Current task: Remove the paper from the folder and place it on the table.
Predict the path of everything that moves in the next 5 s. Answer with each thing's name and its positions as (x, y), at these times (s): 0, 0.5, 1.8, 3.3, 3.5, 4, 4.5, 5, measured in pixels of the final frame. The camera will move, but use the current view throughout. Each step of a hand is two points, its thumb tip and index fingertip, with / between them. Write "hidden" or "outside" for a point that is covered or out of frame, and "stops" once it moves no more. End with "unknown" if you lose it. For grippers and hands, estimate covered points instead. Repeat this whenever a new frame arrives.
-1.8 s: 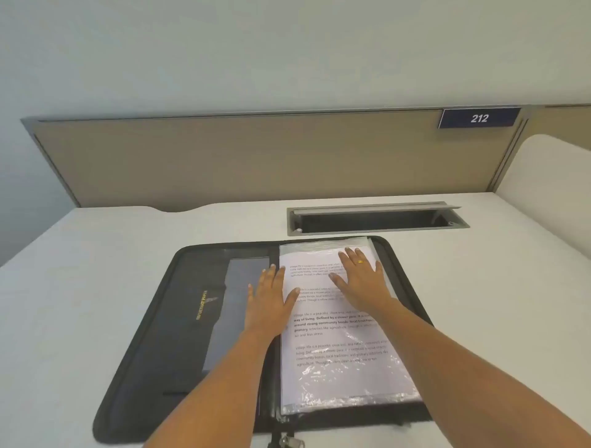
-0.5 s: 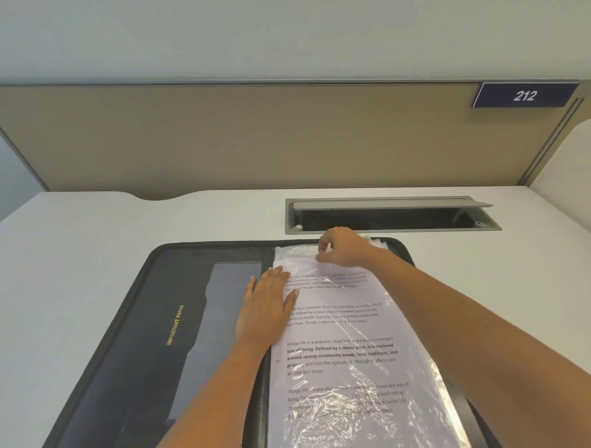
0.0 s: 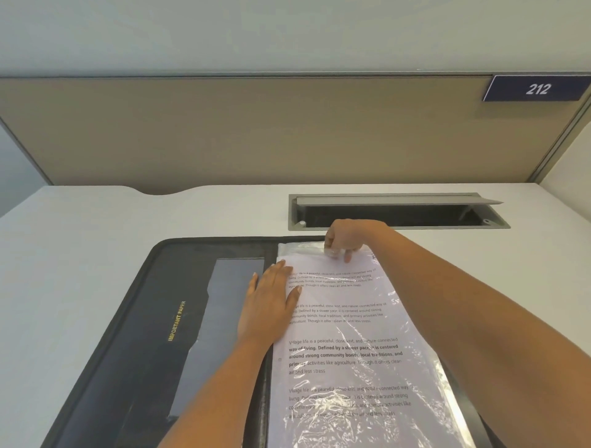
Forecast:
printed sheet marked 2: (349, 342) (348, 337) (340, 278) (332, 181) (341, 138) (317, 119) (302, 217) (200, 263)
left hand: (296, 282)/(291, 261) (300, 281)/(291, 258) (308, 290)/(292, 259) (305, 290)/(292, 254) (306, 292)/(292, 255) (285, 270)/(277, 251) (219, 229)/(228, 231) (114, 306)/(117, 303)
right hand: (336, 250)/(329, 254) (330, 256)/(334, 249) (367, 211)/(370, 208) (376, 128)/(377, 130) (388, 99)/(387, 102) (377, 86)/(382, 87) (367, 149)/(372, 153) (284, 257)/(284, 245)

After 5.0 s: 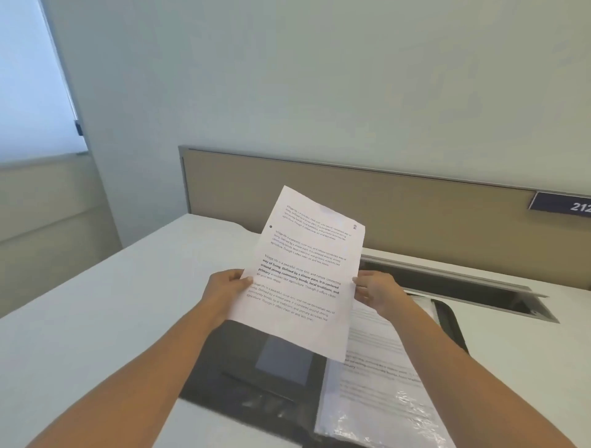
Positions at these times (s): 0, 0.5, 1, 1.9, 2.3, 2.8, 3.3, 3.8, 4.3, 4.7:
printed sheet marked 2: (303, 271) (210, 275) (163, 268) (177, 232) stops
left hand: (253, 281)/(256, 279) (155, 276)/(156, 275) (121, 264)/(124, 260) (133, 253)/(130, 242) (134, 254)/(130, 244) (134, 254)/(132, 245) (132, 272)/(132, 261) (202, 297)/(204, 283) (286, 343)/(280, 323) (335, 367)/(324, 342)
right hand: (354, 283)/(354, 276) (248, 279)/(247, 271) (164, 272)/(169, 272) (160, 252)/(175, 243) (164, 250)/(178, 242) (159, 240)/(175, 253) (154, 269)/(176, 268) (219, 298)/(231, 287) (362, 354)/(378, 336) (398, 384)/(432, 365)

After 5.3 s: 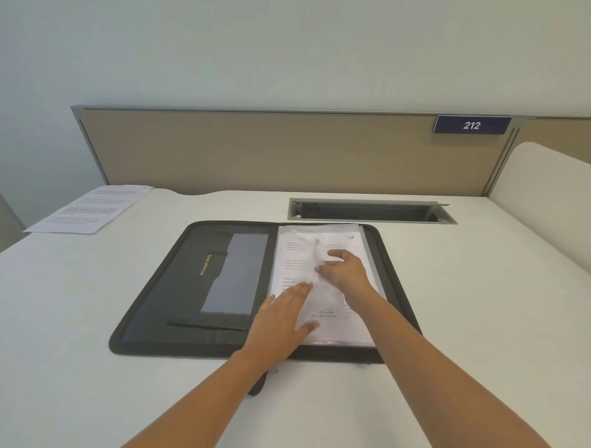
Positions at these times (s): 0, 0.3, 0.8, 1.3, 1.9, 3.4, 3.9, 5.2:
clear plastic sleeve: (316, 280) (278, 261) (215, 276) stops
left hand: (319, 315)/(309, 274) (239, 282)/(249, 276) (158, 310)/(150, 304) (264, 297)/(263, 277) (286, 312)/(287, 286) (296, 252)/(289, 240) stops
right hand: (316, 263)/(326, 251) (321, 240)/(319, 240) (323, 279)/(323, 276) (319, 287)/(326, 265) (333, 289)/(337, 273) (321, 236)/(319, 227) (304, 223)/(307, 228) (316, 245)/(316, 244)

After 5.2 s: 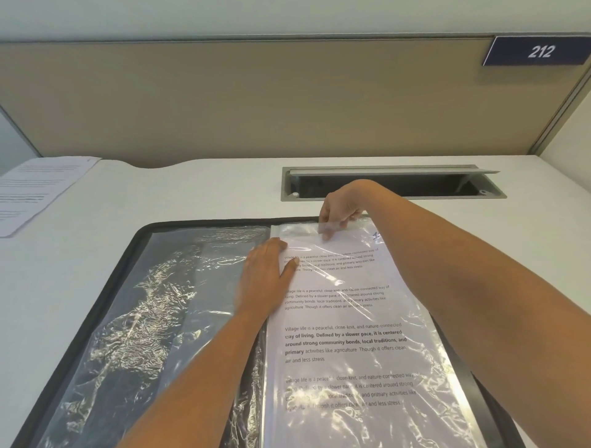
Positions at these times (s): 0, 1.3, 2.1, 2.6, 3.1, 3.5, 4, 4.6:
printed sheet marked 10: (347, 328) (335, 242) (332, 189) (330, 101) (324, 132) (285, 226) (126, 256) outside
left hand: (294, 256)/(284, 243) (306, 264)/(289, 237) (305, 265)/(288, 233) (304, 266)/(290, 234) (259, 229)/(256, 224) (202, 224)/(216, 236) (92, 279)/(91, 277) outside
right hand: (322, 241)/(321, 238) (367, 190)/(371, 187) (367, 159)/(370, 157) (368, 95)/(372, 95) (365, 121)/(366, 116) (340, 180)/(335, 169) (251, 237)/(249, 229) (65, 241)/(56, 236)

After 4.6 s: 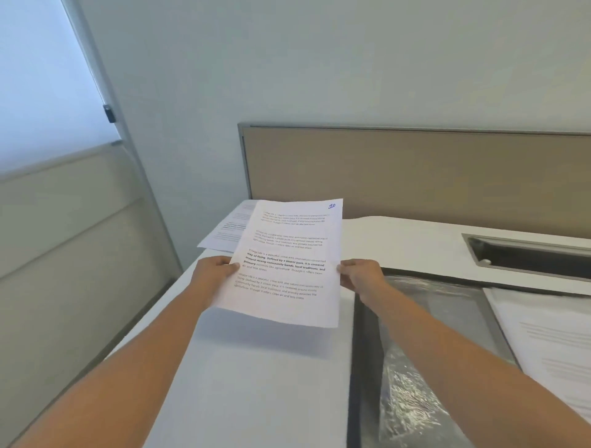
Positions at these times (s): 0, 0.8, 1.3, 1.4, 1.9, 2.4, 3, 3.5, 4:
printed sheet marked 10: (287, 259) (242, 236) (242, 234) (242, 236) (243, 236) stops
left hand: (238, 268)/(240, 268) (190, 260)/(184, 257) (192, 261)/(186, 258) (193, 262)/(186, 258) (195, 262)/(188, 257) (196, 262)/(189, 258) (195, 261)/(189, 258) (198, 269)/(189, 263) (285, 289)/(275, 278)
right hand: (336, 271)/(340, 267) (268, 244)/(265, 239) (269, 243)/(268, 240) (271, 242)/(271, 240) (246, 246)/(255, 242) (250, 246)/(260, 240) (247, 246)/(256, 241) (247, 255)/(263, 250) (332, 284)/(338, 276)

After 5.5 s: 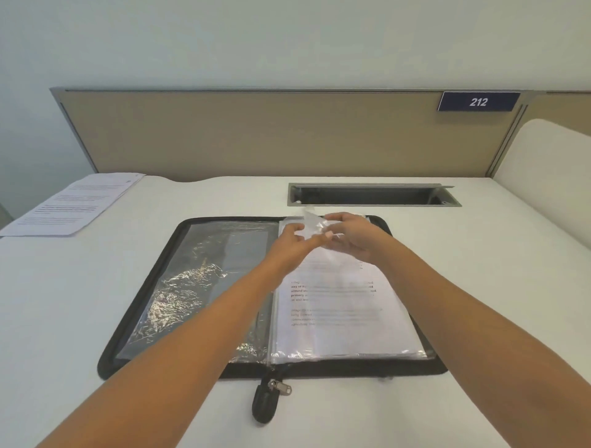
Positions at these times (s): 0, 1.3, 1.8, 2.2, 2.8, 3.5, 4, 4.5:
printed white sheet: (337, 286) (337, 286) (337, 286) (337, 286) (337, 286) (338, 292) (330, 251) (332, 260)
clear plastic sleeve: (334, 279) (211, 283) stops
left hand: (329, 231)/(305, 225) (283, 251)/(276, 241) (296, 252)/(290, 232) stops
right hand: (322, 230)/(320, 219) (346, 251)/(347, 239) (342, 239)/(348, 217) (339, 228)/(336, 222) (313, 212)/(312, 224) (321, 231)/(320, 229) (326, 195)/(323, 196) (351, 211)/(360, 211)

